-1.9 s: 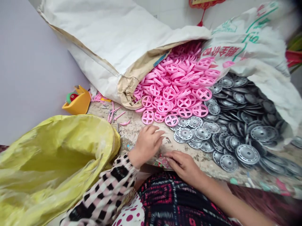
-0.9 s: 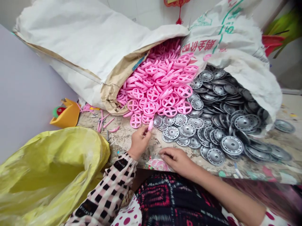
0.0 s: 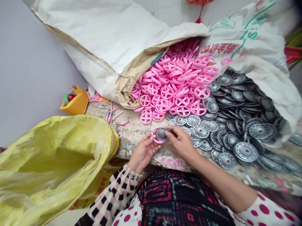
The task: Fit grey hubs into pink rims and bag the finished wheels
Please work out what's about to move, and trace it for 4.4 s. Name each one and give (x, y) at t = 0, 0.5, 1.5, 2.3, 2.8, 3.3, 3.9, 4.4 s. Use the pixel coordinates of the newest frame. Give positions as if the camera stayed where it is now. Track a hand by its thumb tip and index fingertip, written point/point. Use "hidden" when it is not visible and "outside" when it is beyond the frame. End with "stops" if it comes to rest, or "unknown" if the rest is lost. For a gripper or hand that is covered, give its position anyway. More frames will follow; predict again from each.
pink spoked rim: (159, 135) (168, 148) (158, 148) stops
grey hub disc: (162, 134) (166, 148) (150, 147) stops
pink spoked rim: (146, 116) (146, 116) (146, 116) (146, 116) (146, 116) (160, 126) (183, 155) (189, 160)
grey hub disc: (227, 161) (227, 161) (227, 160) (228, 161) (209, 167) (206, 165) (186, 159) (188, 161)
left hand: (155, 138)/(155, 134) (167, 146)/(163, 143) (151, 143)/(148, 139) (147, 143)/(145, 139) (145, 125)/(146, 121) (159, 129)/(157, 130) (186, 156)/(181, 153) (193, 169)/(186, 156)
right hand: (167, 131)/(164, 130) (168, 146)/(166, 140) (226, 166)/(233, 158) (222, 165)/(229, 152) (205, 173)/(208, 159) (203, 171)/(204, 156) (188, 166)/(183, 148) (190, 160)/(186, 156)

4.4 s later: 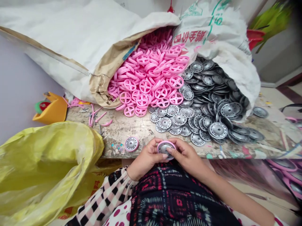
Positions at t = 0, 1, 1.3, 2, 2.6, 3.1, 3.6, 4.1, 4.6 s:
pink spoked rim: (166, 149) (129, 144) (129, 144) (126, 138) (122, 142) stops
grey hub disc: (166, 149) (128, 143) (128, 143) (126, 137) (121, 141) stops
pink spoked rim: (142, 100) (142, 100) (142, 100) (142, 100) (142, 100) (142, 100) (140, 104) (153, 129) (170, 139)
pink spoked rim: (129, 110) (129, 110) (129, 110) (129, 110) (131, 112) (132, 114) (132, 116) stops
left hand: (169, 156)/(165, 146) (131, 142)/(128, 138) (131, 143)/(126, 135) (133, 140)/(127, 128) (139, 118)/(136, 109) (143, 124)/(143, 116) (141, 109)/(135, 99) (149, 130)/(152, 130) (164, 143)/(167, 134)
right hand: (167, 148)/(165, 145) (163, 151)/(160, 150) (163, 151)/(160, 150) (163, 151)/(160, 152) (162, 150)/(159, 150) (162, 150)/(159, 149) (162, 150)/(159, 149) (164, 143)/(161, 146) (171, 138)/(170, 133)

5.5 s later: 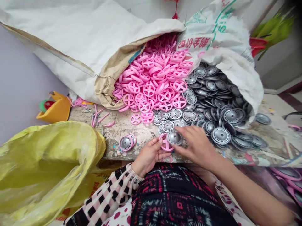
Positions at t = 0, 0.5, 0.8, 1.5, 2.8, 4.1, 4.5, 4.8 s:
pink spoked rim: (166, 142) (168, 147) (170, 151) (163, 151) (144, 141) (144, 141) hidden hidden
grey hub disc: (174, 137) (168, 148) (170, 152) (163, 152) (144, 140) (144, 140) hidden hidden
pink spoked rim: (135, 119) (135, 119) (135, 119) (135, 119) (141, 125) (157, 151) (145, 142) (142, 140)
grey hub disc: hidden hidden hidden (167, 127) (166, 127) (157, 152) (145, 142) (142, 140)
left hand: (165, 140)/(166, 139) (166, 147)/(168, 141) (172, 154)/(170, 147) (162, 149)/(163, 141) (140, 127)/(137, 127) (160, 158)/(160, 146) (131, 149)/(124, 136) (132, 146)/(129, 134)
right hand: (174, 143)/(173, 129) (172, 145)/(170, 134) (172, 147)/(170, 143) (166, 149)/(164, 143) (165, 131)/(166, 121) (159, 150)/(156, 143) (149, 141)/(147, 136) (147, 141)/(146, 133)

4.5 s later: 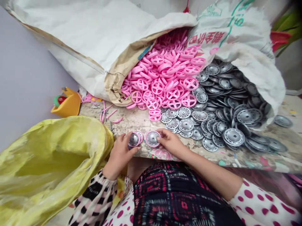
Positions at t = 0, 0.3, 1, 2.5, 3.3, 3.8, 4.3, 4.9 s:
pink spoked rim: (155, 114) (155, 114) (154, 114) (162, 140) (163, 149) (166, 143) stops
grey hub disc: hidden hidden hidden (172, 127) (163, 149) (166, 142) stops
left hand: (138, 145)/(132, 132) (140, 143)/(136, 131) (139, 143)/(135, 130) (158, 139)/(158, 139) (165, 145)/(164, 142) (155, 146)/(154, 140) (155, 149)/(155, 145) (156, 149)/(157, 145)
right hand: (157, 138)/(154, 133) (154, 138)/(154, 130) (159, 120)/(156, 121) (177, 126)/(175, 124) (166, 144)/(162, 138) (168, 140)/(166, 135) (157, 125)/(157, 127) (165, 145)/(167, 140)

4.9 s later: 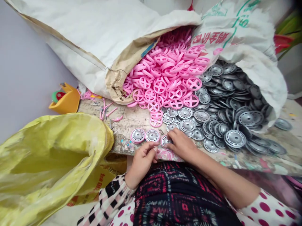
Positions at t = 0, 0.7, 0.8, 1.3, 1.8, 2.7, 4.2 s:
pink spoked rim: (156, 122) (156, 122) (156, 122) (156, 118) (163, 151) (167, 152) (169, 156)
grey hub disc: hidden hidden hidden hidden (188, 125) (186, 129) (169, 156)
left hand: (158, 149)/(159, 145) (159, 151)/(159, 146) (159, 151)/(159, 146) (156, 149)/(156, 145) (165, 147)/(161, 146) (166, 148)/(164, 147) (172, 152)/(169, 149)
right hand: (166, 144)/(168, 140) (165, 135)/(168, 139) (165, 130)/(166, 133) (158, 119)/(159, 121) (180, 136)/(179, 134) (188, 130)/(187, 123) (173, 153)/(168, 147)

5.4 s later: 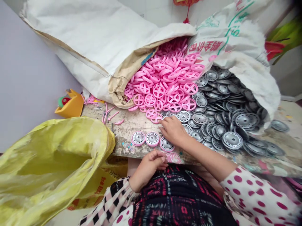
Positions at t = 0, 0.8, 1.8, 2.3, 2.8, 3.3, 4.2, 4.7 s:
pink spoked rim: (151, 114) (153, 116) (189, 147) (193, 151) (181, 151) (179, 145) (179, 153) (139, 135)
pink spoked rim: (156, 118) hidden (191, 149) (192, 148) (195, 146) stops
grey hub disc: hidden hidden (186, 130) (186, 130) (185, 130) (187, 134) (178, 154) (139, 135)
left hand: (168, 158)/(166, 158) (165, 157)/(163, 157) (174, 160)/(171, 158) (188, 156)/(183, 141) (180, 150)/(177, 148) (173, 144)/(175, 142) (180, 150)/(180, 150) (137, 130)/(135, 127)
right hand: (160, 127)/(159, 124) (152, 122)/(153, 118) (194, 157)/(189, 154) (195, 153)/(191, 150) (187, 136)/(184, 130) (192, 134)/(188, 130) (181, 151)/(177, 146) (183, 144)/(178, 140)

